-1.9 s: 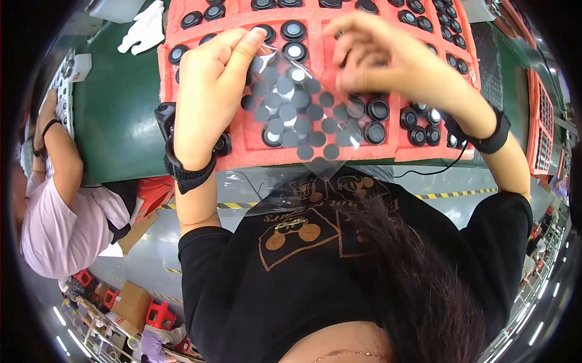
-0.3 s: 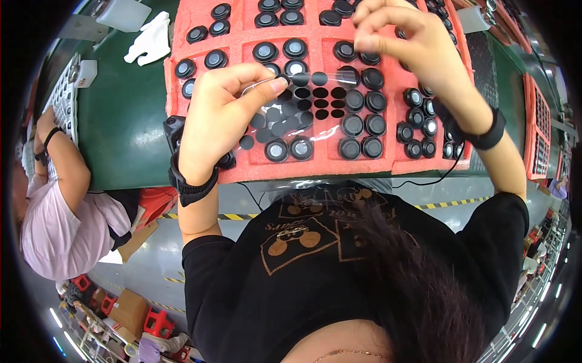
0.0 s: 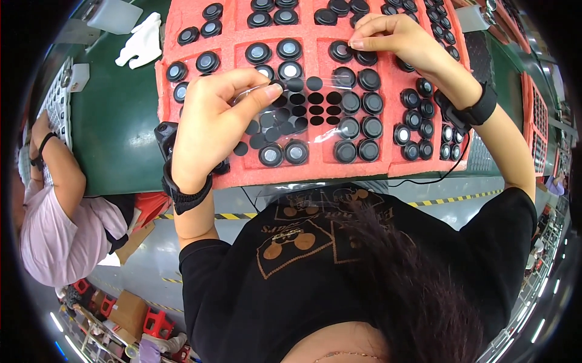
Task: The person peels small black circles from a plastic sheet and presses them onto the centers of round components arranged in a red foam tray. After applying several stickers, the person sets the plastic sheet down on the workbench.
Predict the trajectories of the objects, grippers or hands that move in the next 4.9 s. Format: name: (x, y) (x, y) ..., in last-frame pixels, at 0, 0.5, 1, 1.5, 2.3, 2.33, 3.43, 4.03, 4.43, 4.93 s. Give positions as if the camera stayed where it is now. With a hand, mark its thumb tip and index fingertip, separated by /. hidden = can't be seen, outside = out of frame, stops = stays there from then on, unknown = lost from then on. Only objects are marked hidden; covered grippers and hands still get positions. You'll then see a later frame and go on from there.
clear plastic sheet of black dots: (296, 113) (290, 113) (292, 114) (292, 113) (275, 103) (274, 103) (282, 105) (279, 108) (302, 123) (301, 123)
left hand: (275, 92)/(269, 91) (269, 94)/(263, 95) (268, 96)/(264, 96) (270, 92)/(266, 92) (258, 76)/(263, 80) (259, 77)/(264, 81) (270, 71)/(270, 82) (259, 73)/(264, 79) (268, 95)/(261, 104) (269, 95)/(260, 105)
right hand: (360, 47)/(357, 46) (349, 46)/(346, 46) (345, 47)/(343, 47) (339, 40)/(335, 37) (314, 76)/(309, 65) (314, 80)/(308, 69) (289, 79)/(217, 30) (287, 58)/outside (297, 42)/outside (297, 42)/outside

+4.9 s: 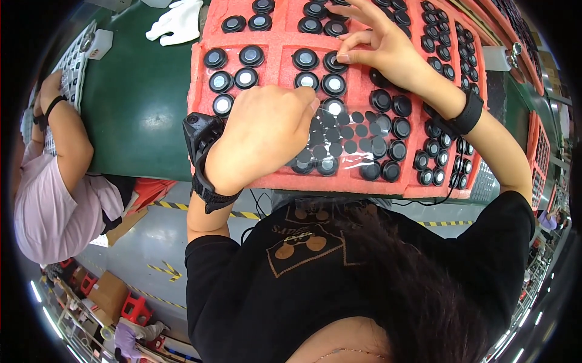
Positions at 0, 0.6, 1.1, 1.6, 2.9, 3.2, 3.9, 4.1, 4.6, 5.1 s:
clear plastic sheet of black dots: (338, 138) (336, 140) (330, 144) (327, 142) (325, 170) (323, 169) (341, 108) (347, 114) (357, 140) (355, 201)
left hand: (313, 105)/(300, 112) (304, 105)/(300, 110) (306, 108)/(297, 113) (305, 109)/(293, 116) (310, 130)/(299, 134) (308, 133)/(303, 133) (329, 98)/(328, 78) (328, 108)/(327, 92) (336, 118)/(341, 113) (338, 188)/(343, 179)
right hand: (346, 57)/outside (339, 50)/outside (340, 79)/(317, 32) (336, 83)/(310, 39) (343, 112)/(341, 107) (342, 104)/(332, 81) (369, 109)/(355, 75) (372, 116)/(365, 87) (380, 134)/(380, 117) (375, 184)/(381, 181)

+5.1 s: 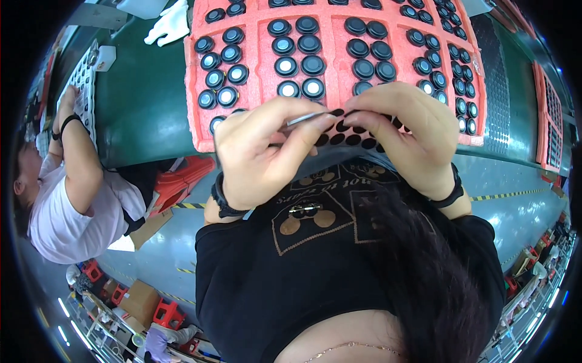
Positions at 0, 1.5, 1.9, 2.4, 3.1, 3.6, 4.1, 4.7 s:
clear plastic sheet of black dots: (340, 130) (353, 137) (328, 154) (307, 155) (306, 154) (308, 155) (308, 157) (308, 150)
small black round sticker: hidden (349, 121) (337, 107) (318, 108) (319, 110) (319, 110) (319, 110) hidden
small black round sticker: hidden hidden (356, 72) (329, 78) (323, 83) stops
left hand: (319, 119)/(323, 109) (326, 117)/(334, 117) (283, 119)/(291, 123) (265, 124)/(270, 128) (263, 124)/(269, 128) (265, 123)/(273, 126) (265, 127)/(271, 127) (283, 121)/(292, 123)
right hand: (359, 113)/(360, 103) (355, 119)/(369, 84) (347, 103)/(357, 73) (327, 108)/(325, 101) (325, 91)/(323, 77) (326, 82)/(327, 76) (330, 72)/(332, 53) (308, 127)/(303, 117)

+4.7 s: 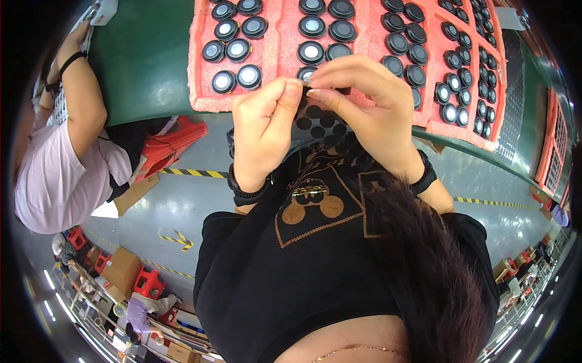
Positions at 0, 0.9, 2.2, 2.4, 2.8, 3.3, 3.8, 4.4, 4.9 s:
clear plastic sheet of black dots: (318, 120) (321, 104) (324, 115) (312, 117) (305, 122) (301, 120) (290, 121) (294, 126) (293, 127)
left hand: (296, 84)/(303, 88) (315, 94)/(313, 73) (300, 93)/(302, 86) (285, 91)/(287, 85) (272, 102)/(273, 95) (268, 100)/(270, 96) (261, 101)/(260, 96) stops
right hand: (322, 94)/(319, 83) (341, 107)/(326, 69) (353, 87)/(345, 63) (350, 88)/(340, 83) (327, 90)/(324, 37) (337, 87)/(325, 46) (333, 97)/(324, 83) (329, 93)/(315, 49) (332, 92)/(310, 72)

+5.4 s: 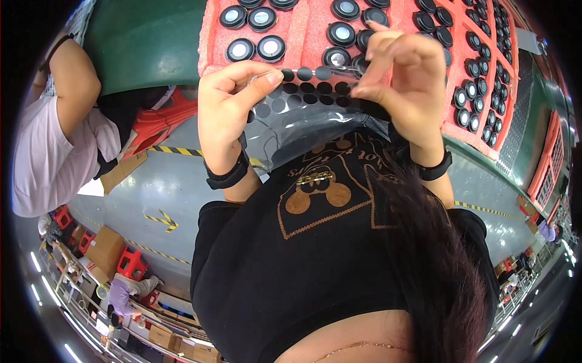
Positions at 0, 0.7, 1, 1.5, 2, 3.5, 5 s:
clear plastic sheet of black dots: (307, 104) (307, 111) (307, 110) (309, 111) hidden (334, 107) (349, 78)
small black round sticker: hidden (339, 59) (339, 61) (334, 33) stops
small black round sticker: hidden (358, 22) (354, 27) (350, 33) (345, 36) (354, 34) hidden
small black round sticker: hidden hidden hidden hidden hidden (350, 81) (462, 108)
left hand: (277, 77)/(277, 70) (284, 87)/(282, 81) stops
right hand: (356, 79)/(376, 34) (348, 59)/(364, 22) (344, 51)/(349, 17) (356, 35)/(358, 27) (352, 37)/(357, 26) (357, 81)/(350, 56) (467, 113)/(480, 89)

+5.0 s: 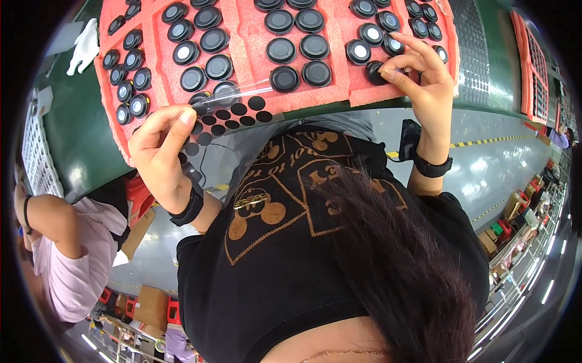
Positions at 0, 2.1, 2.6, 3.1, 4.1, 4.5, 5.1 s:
clear plastic sheet of black dots: (227, 123) hidden (240, 132) (241, 131) (291, 154) (299, 148) (310, 130)
small black round sticker: hidden hidden hidden hidden (301, 117) (306, 119) (401, 76)
right hand: (388, 73)/(391, 37) (381, 67)/(379, 63) unknown

